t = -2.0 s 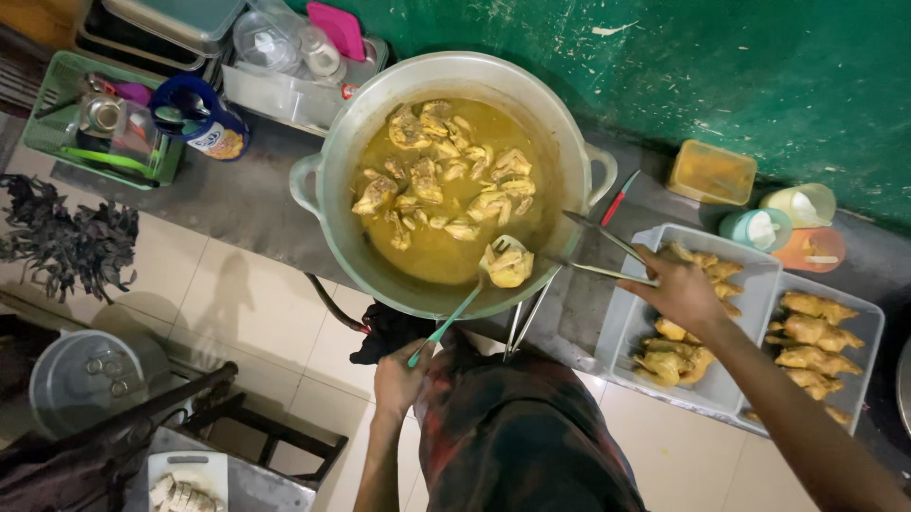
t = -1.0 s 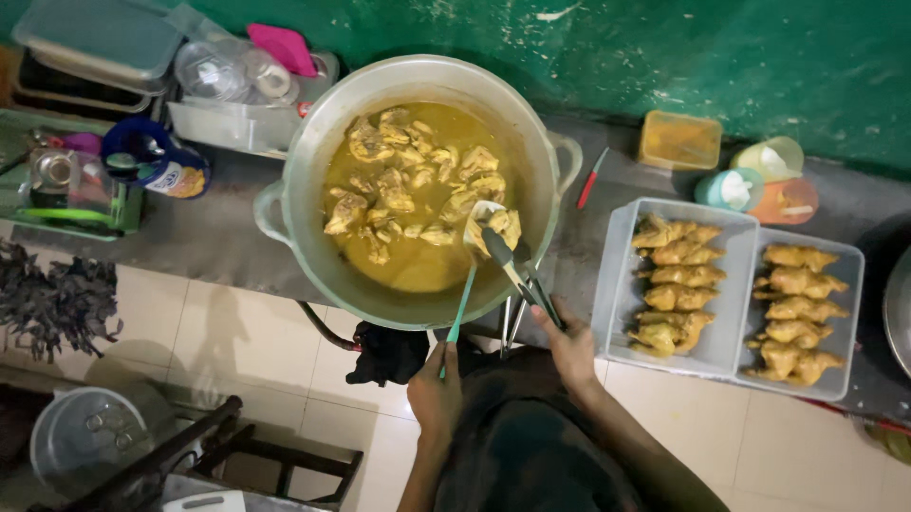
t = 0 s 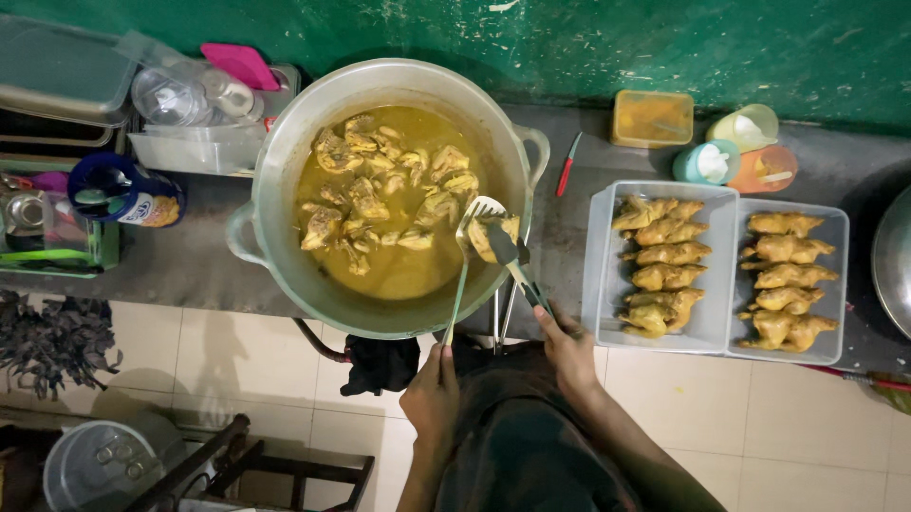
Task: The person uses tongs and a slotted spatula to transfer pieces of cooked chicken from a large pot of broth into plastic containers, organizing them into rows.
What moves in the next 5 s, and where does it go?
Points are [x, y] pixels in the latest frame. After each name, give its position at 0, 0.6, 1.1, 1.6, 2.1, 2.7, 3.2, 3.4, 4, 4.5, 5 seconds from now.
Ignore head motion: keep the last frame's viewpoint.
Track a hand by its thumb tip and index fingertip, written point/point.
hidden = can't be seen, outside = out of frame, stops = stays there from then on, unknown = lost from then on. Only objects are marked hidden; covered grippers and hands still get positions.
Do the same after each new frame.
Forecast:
green-handled slotted spatula: [464, 282] [472, 278] [481, 274] [513, 262] [627, 277] [646, 272] [634, 280] [629, 278] [616, 291] [621, 287] [622, 286]
black-tipped tongs with green grips: [525, 276] [533, 271] [534, 272] [568, 263] [666, 281] [676, 270] [664, 270] [664, 269] [654, 273] [691, 293] [682, 278]
cooked yellow chicken piece: [494, 236] [501, 236] [512, 238] [552, 223] [667, 248] [678, 241] [674, 243] [664, 244] stops
left hand: [448, 353]/[443, 343] [450, 348]/[447, 340] [458, 343]/[454, 335] [483, 337]/[477, 325] [601, 329]/[593, 323] [636, 323]/[631, 319] [629, 331]/[620, 328] [627, 335]/[614, 328] [608, 333]/[598, 328] [614, 327]/[603, 324] [612, 326]/[603, 321]
right hand: [539, 311]/[542, 300] [549, 306]/[550, 298] [545, 310]/[552, 303] [575, 299]/[582, 292] [665, 306]/[673, 316] [670, 282]/[681, 288] [663, 282]/[669, 291] [661, 285]/[666, 292] [645, 293]/[669, 290] [693, 314]/[708, 302] [692, 300]/[696, 288]

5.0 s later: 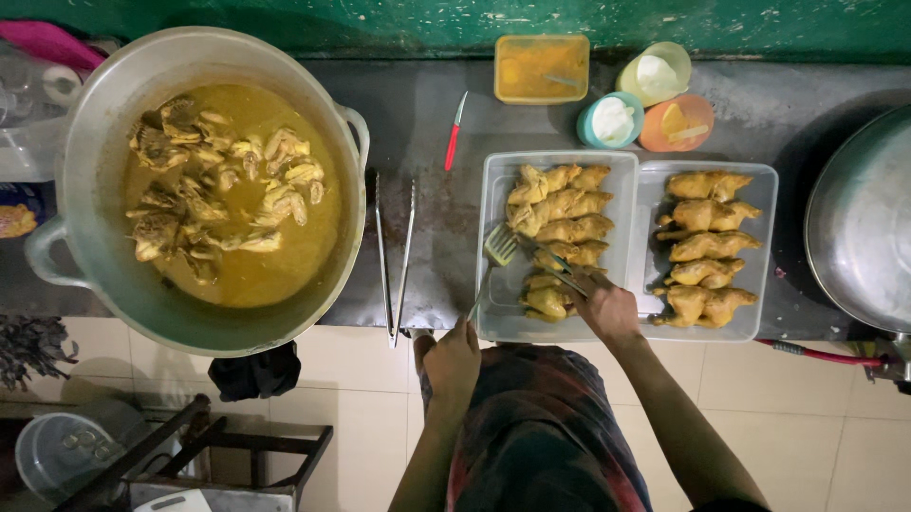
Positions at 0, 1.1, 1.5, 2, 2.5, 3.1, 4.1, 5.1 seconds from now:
green-handled slotted spatula: [485, 279] [483, 282] [483, 279] [482, 271] [485, 276] [450, 238] [275, 274] [106, 339]
black-tipped tongs with green grips: [557, 265] [563, 252] [585, 244] [573, 245] [576, 241] [574, 270] [548, 340] [257, 269]
left hand: [469, 327]/[466, 319] [465, 330]/[462, 325] [457, 330]/[453, 325] [452, 325]/[450, 319] [450, 339]/[448, 330] [416, 331]/[425, 331] [278, 375]/[298, 377] [103, 415]/[111, 417]
right hand: [564, 290]/[573, 275] [570, 281]/[581, 266] [585, 269]/[599, 258] [575, 271]/[589, 268] [580, 263]/[593, 257] [582, 300]/[592, 291] [561, 369]/[540, 369] [277, 295]/[293, 269]

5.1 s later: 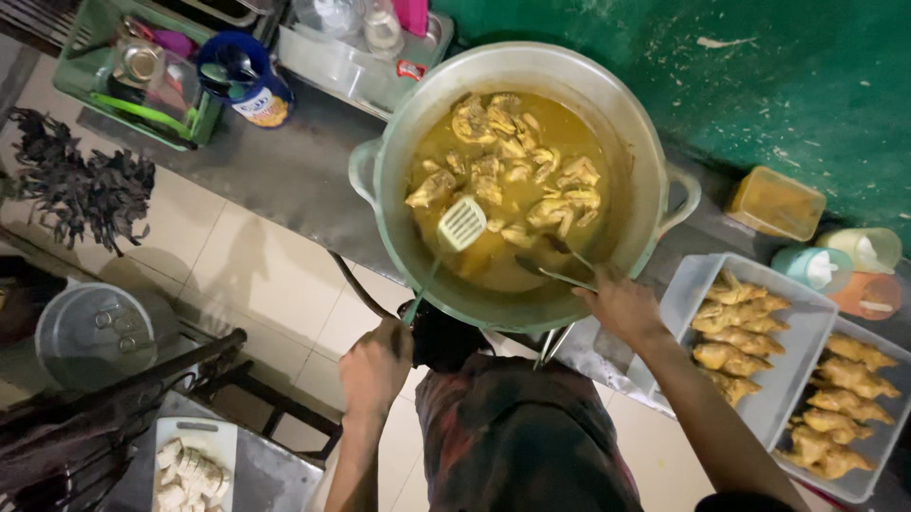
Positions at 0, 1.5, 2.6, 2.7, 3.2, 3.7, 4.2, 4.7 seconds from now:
green-handled slotted spatula: [434, 267] [446, 283] [449, 290] [449, 292] [454, 290] [460, 294] [482, 292] [536, 295]
black-tipped tongs with green grips: [567, 266] [562, 236] [563, 244] [553, 241] [550, 261] [548, 262] [566, 269] [633, 291]
cooked yellow chicken piece: [552, 213] [552, 213] [538, 239] [525, 239] [506, 241] [504, 241] [522, 250] [585, 258]
left hand: [408, 332]/[401, 335] [410, 344]/[407, 349] [423, 333]/[416, 343] [424, 330]/[419, 339] [422, 328]/[428, 340] [436, 336]/[437, 349] [444, 344]/[448, 348] [484, 340]/[488, 350]
right hand: [582, 296]/[602, 280] [575, 262]/[592, 237] [578, 247]/[590, 269] [569, 248]/[582, 270] [553, 286]/[573, 278] [557, 290]/[570, 262] [585, 303]/[593, 272] [635, 330]/[667, 301]

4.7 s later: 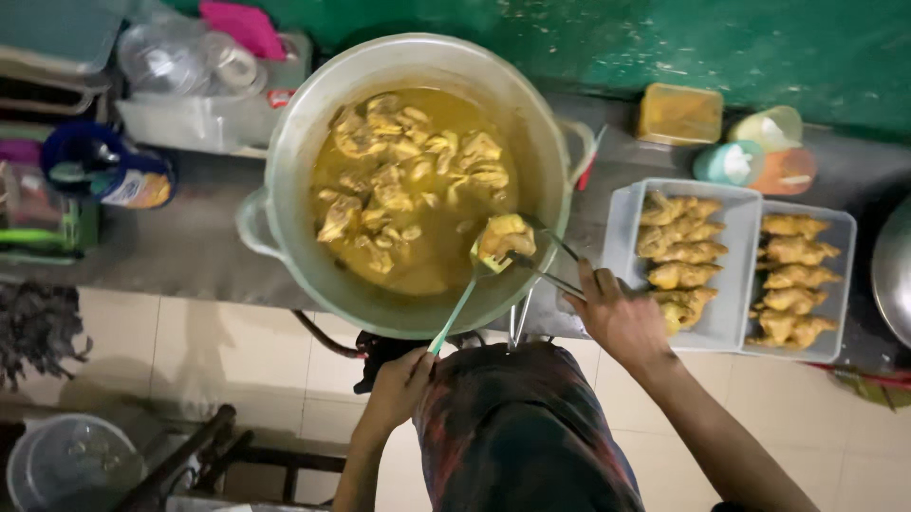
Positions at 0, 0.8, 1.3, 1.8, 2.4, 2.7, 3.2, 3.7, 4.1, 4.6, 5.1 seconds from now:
black-tipped tongs with green grips: [551, 260] [561, 264] [563, 273] [571, 278] [568, 275] [557, 271] [548, 281] [547, 279] [543, 273] [540, 276] [542, 281]
cooked yellow chicken piece: [505, 238] [512, 243] [508, 255] [514, 257] [514, 253] [506, 243] [511, 244] [521, 242] [518, 238] [527, 238] [531, 239]
left hand: [429, 357]/[438, 364] [441, 368]/[447, 381] [437, 377]/[446, 380] [439, 376]/[451, 373] [434, 374]/[443, 388] [432, 372]/[444, 383] [436, 374]/[449, 378] [439, 376]/[452, 373] [437, 372]/[445, 360] [447, 371]/[454, 358] [451, 370]/[458, 361]
right hand: [564, 298]/[583, 260] [576, 300]/[593, 261] [585, 308]/[601, 269] [601, 315]/[611, 275] [595, 313]/[607, 274] [583, 311]/[593, 275] [568, 317]/[589, 297] [564, 312]/[571, 292] [558, 309]/[561, 287] [552, 310]/[571, 293] [546, 313]/[566, 292]

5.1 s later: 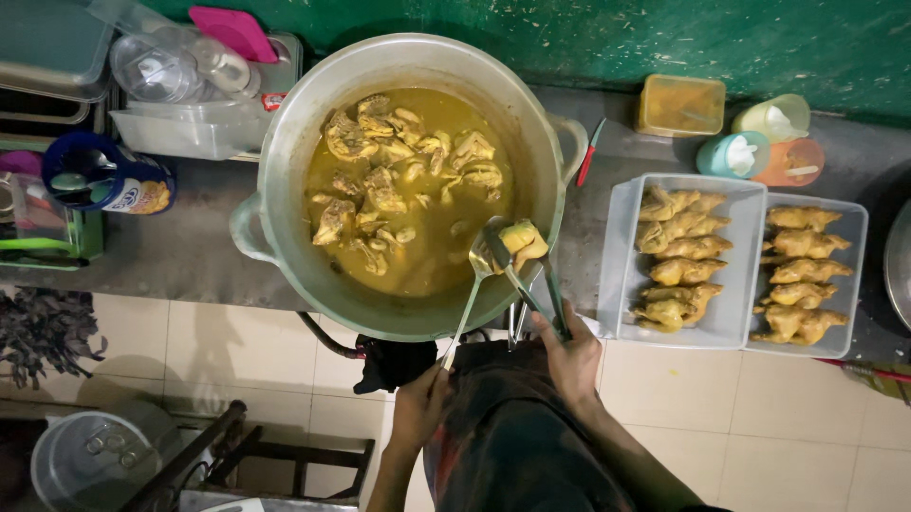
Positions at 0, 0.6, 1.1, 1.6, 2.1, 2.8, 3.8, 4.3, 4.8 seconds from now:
green-handled slotted spatula: [471, 296] [466, 284] [483, 279] [495, 281] [617, 289] [655, 292] [653, 293] [655, 304] [651, 317]
black-tipped tongs with green grips: [534, 284] [539, 278] [556, 272] [569, 273] [700, 298] [708, 295] [706, 309] [704, 307] [720, 300]
cooked yellow chicken piece: [522, 242] [508, 222] [526, 219] [541, 217] [695, 237] [708, 248] [697, 256] stops
left hand: [444, 374]/[452, 364] [436, 362]/[452, 368] [452, 354]/[465, 362] [465, 358]/[479, 362] [577, 350]/[581, 346] [637, 336]/[629, 334] [637, 341]/[628, 352] [641, 354]/[634, 366] [638, 368]/[628, 378]
right hand: [538, 317]/[560, 294] [553, 313]/[574, 289] [569, 306]/[589, 283] [581, 309]/[601, 284] [701, 326]/[723, 320] [706, 314]/[721, 312] [701, 330]/[725, 313] [697, 331]/[721, 309] [721, 316]/[730, 300]

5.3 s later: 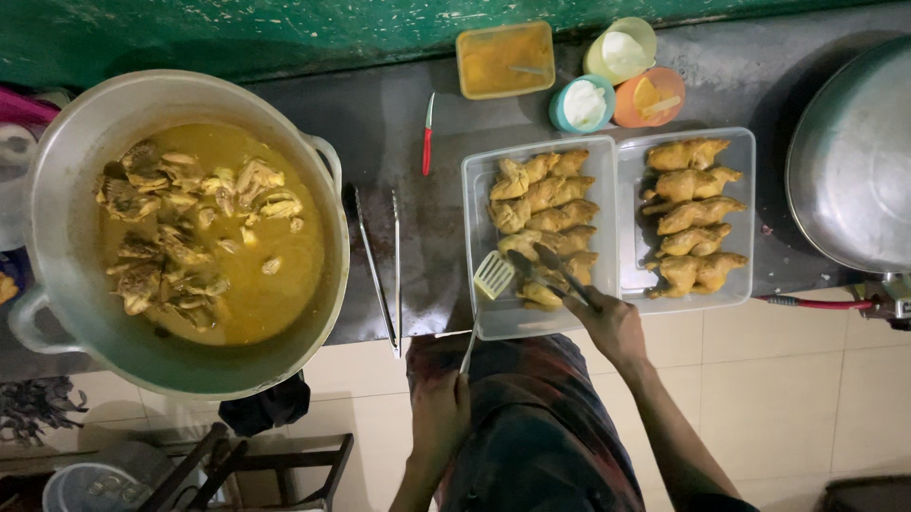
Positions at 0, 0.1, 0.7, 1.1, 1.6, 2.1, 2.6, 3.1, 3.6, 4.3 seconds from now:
black-tipped tongs with green grips: [555, 277] [558, 277] [540, 260] [533, 252] [532, 233] [535, 236] [554, 277] [555, 268] [549, 302] [565, 313]
left hand: [463, 377]/[461, 389] [464, 373]/[462, 385] [465, 374]/[463, 388] [466, 374]/[464, 387] [466, 373]/[465, 386] [468, 373]/[466, 388] [467, 372]/[468, 380] [466, 370]/[464, 382] [456, 392]/[456, 400] [430, 407]/[436, 404]
right hand: [567, 301]/[575, 284] [570, 303]/[579, 293] [541, 282]/[549, 266] [531, 268]/[551, 270] [546, 248]/[555, 239] [546, 249]/[566, 255] [566, 290]/[573, 276] [565, 286]/[576, 272] [561, 314]/[566, 296] [590, 340]/[576, 341]

